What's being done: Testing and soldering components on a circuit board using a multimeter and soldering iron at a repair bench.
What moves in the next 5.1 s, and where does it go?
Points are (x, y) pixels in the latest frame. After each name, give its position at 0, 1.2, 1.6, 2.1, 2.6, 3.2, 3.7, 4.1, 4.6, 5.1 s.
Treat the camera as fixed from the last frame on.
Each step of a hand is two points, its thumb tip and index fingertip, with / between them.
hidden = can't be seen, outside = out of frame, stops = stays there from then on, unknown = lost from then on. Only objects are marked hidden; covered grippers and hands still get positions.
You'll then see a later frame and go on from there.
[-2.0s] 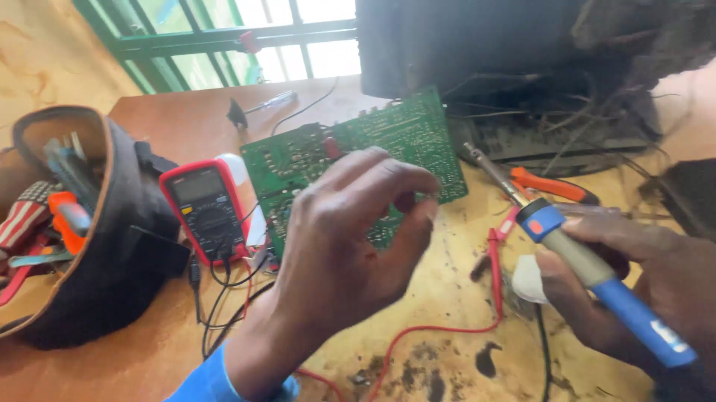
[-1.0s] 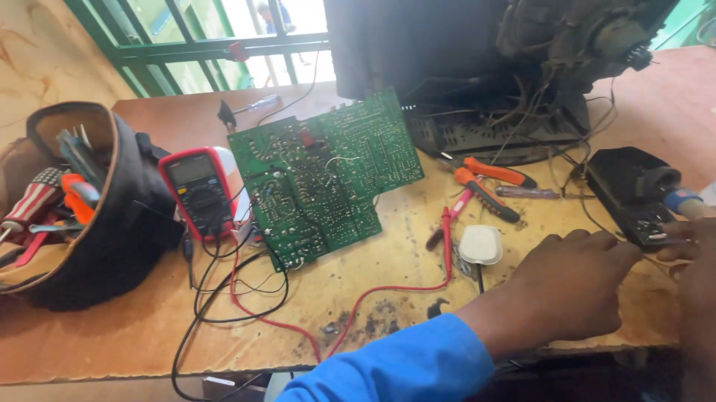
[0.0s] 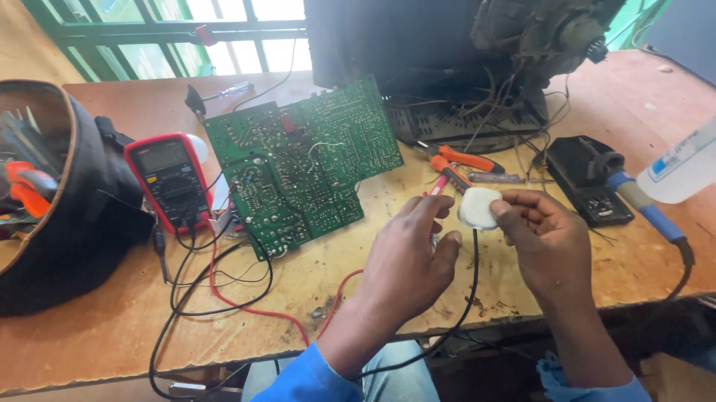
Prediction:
white three-pin plug with black cord: (480, 209) (492, 326) (494, 325) hidden hidden hidden hidden hidden hidden hidden
red multimeter probe: (425, 223) (425, 223) (425, 223) (425, 223) (425, 223) (433, 234) (418, 168) (388, 173) (380, 182) (384, 182)
left hand: (454, 241)/(451, 210) (500, 353)/(494, 342) (492, 345)/(493, 344) (484, 326)/(475, 317) (473, 392)/(489, 374) (368, 212)/(354, 226) (350, 203)/(354, 198) (348, 205)/(349, 213) (350, 208)/(337, 226) (348, 215)/(338, 227)
right hand: (497, 208)/(497, 201) (513, 349)/(513, 326) (514, 342)/(515, 325) (507, 321)/(519, 323) (484, 279)/(466, 259) (430, 227)/(423, 228) (407, 169)/(405, 150) (379, 182)/(378, 160) (372, 180)/(365, 169) (376, 186)/(369, 169)

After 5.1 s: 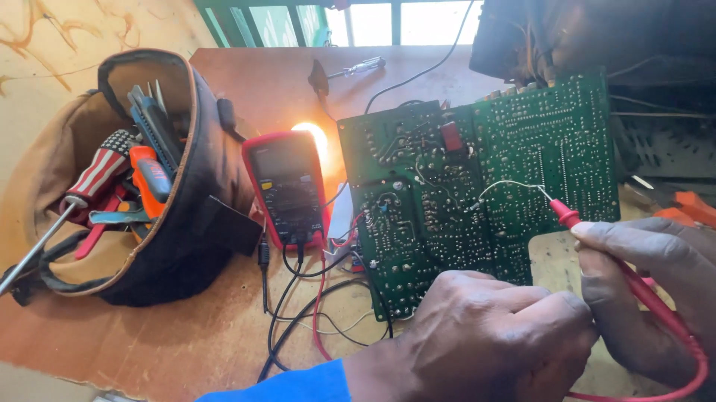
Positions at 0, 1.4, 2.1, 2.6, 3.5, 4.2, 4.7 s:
red multimeter probe: (610, 255) (546, 257) (529, 252) (531, 253) hidden (645, 307) (645, 307)
left hand: (564, 326)/(545, 345) (581, 360)/(592, 377) (580, 356)/(569, 357) (580, 336)/(555, 350) outside outside unknown
right hand: (590, 255)/(585, 226) (541, 276)/(525, 243) (521, 279)/(502, 243) (553, 282)/(513, 242) outside/(706, 341) outside outside

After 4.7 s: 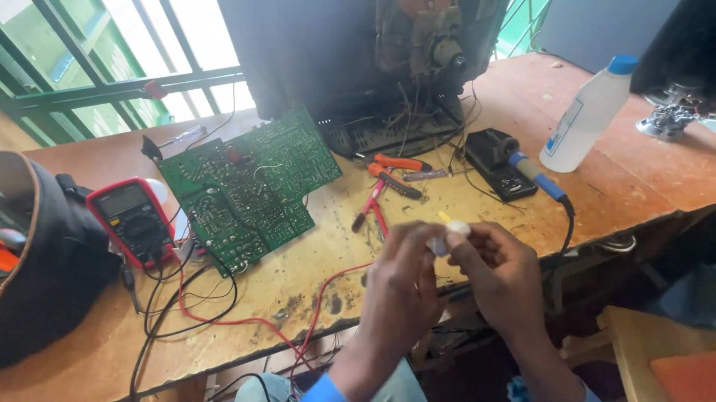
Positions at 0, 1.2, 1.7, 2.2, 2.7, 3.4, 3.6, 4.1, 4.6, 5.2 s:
blue and grey soldering iron: (528, 170) (519, 141) (437, 176) (355, 211) (373, 234) (332, 223) (333, 223) (337, 225) (334, 210) (494, 193)
white three-pin plug with black cord: (450, 236) (344, 191) (344, 191) (344, 191) (344, 191) (344, 191) (344, 191) (344, 191) (344, 191) hidden
short white jumper wire: (266, 166) (266, 166) (266, 166) (266, 166) (264, 171) (259, 167) (261, 168) (255, 162) (247, 152) hidden
left hand: (428, 255)/(443, 231) (500, 223)/(516, 198) (502, 230)/(507, 182) (228, 162)/(217, 165) (243, 167)/(230, 174) (239, 164)/(224, 174) (238, 166)/(231, 173) (225, 157)/(229, 167) (227, 150)/(227, 158) (384, 162)/(384, 169)
right hand: (453, 239)/(454, 237) (511, 135)/(526, 141) unknown

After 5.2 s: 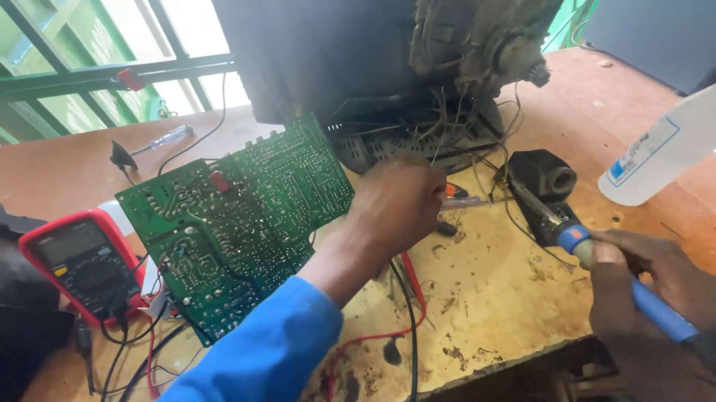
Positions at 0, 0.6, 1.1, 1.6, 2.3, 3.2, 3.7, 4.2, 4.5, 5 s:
blue and grey soldering iron: (587, 250) (602, 208) (592, 212) (592, 212) (592, 212) (592, 212) (592, 212) hidden hidden hidden
white three-pin plug with black cord: hidden hidden (379, 224) (381, 213) outside hidden hidden hidden hidden hidden
red multimeter probe: (411, 277) (411, 277) (411, 277) (411, 277) (411, 277) (411, 277) (411, 277) (423, 259) (385, 190) (296, 239)
left hand: (429, 193)/(426, 202) (428, 210)/(434, 220) (354, 215)/(355, 216) (381, 241)/(368, 213) outside (458, 377)/(456, 377) outside (363, 324)/(352, 322) (317, 292)/(310, 278) (321, 302)/(333, 295)
right hand: (602, 249)/(598, 233) (592, 193)/(593, 221) (429, 235)/(424, 213) (385, 240)/(385, 201) outside (472, 369)/(511, 362) (491, 336)/(502, 339) (435, 266)/(420, 253) (390, 182)/(383, 185) (312, 257)/(301, 225)

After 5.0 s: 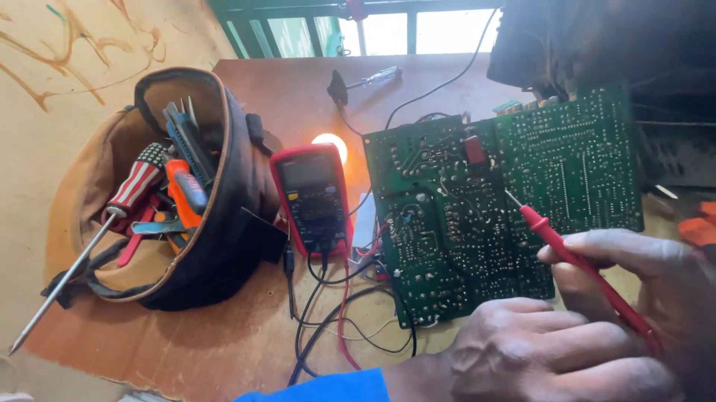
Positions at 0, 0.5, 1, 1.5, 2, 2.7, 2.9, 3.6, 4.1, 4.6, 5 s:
red multimeter probe: (573, 257) (530, 244) (511, 232) (511, 233) (506, 235) (512, 231) (513, 232) (514, 233) (498, 224) stops
left hand: (631, 377)/(666, 380) (634, 344)/(614, 353) (615, 325)/(593, 338) (605, 319)/(580, 335) (593, 310)/(573, 322) (612, 312)/(607, 295) (615, 316)/(610, 289) (617, 319)/(611, 288) (623, 322)/(596, 308) (566, 319)/(501, 338) (558, 342)/(543, 349)
right hand: (574, 283)/(574, 237) (560, 284)/(505, 238) (531, 272)/(497, 215) (538, 272)/(497, 216) (532, 268)/(494, 221) (545, 266)/(501, 219) (548, 261)/(503, 219) (551, 256)/(506, 219) (546, 260)/(505, 223) (520, 265)/(497, 217) (516, 258)/(495, 212)

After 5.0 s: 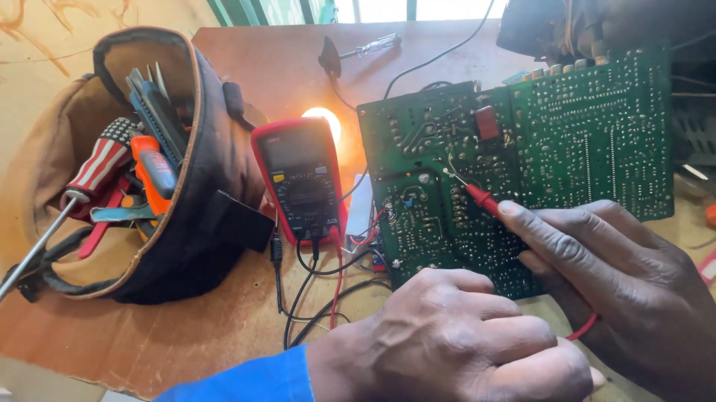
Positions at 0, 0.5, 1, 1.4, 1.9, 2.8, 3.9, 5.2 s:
red multimeter probe: (503, 218) (502, 215) (494, 220) (500, 214) (500, 216) (520, 210) (494, 211) (491, 208)
left hand: (583, 361)/(562, 365) (569, 353)/(558, 371) (564, 342)/(561, 367) (558, 344)/(555, 357) (555, 333)/(559, 366) (554, 351)/(571, 363) (553, 378)/(565, 366) (547, 377)/(557, 356)
right hand: (528, 255)/(505, 203) (529, 253)/(504, 203) (529, 277)/(497, 213) (526, 265)/(502, 208) (529, 265)/(501, 207) (544, 256)/(523, 206) (522, 263)/(495, 209) (517, 256)/(490, 206)

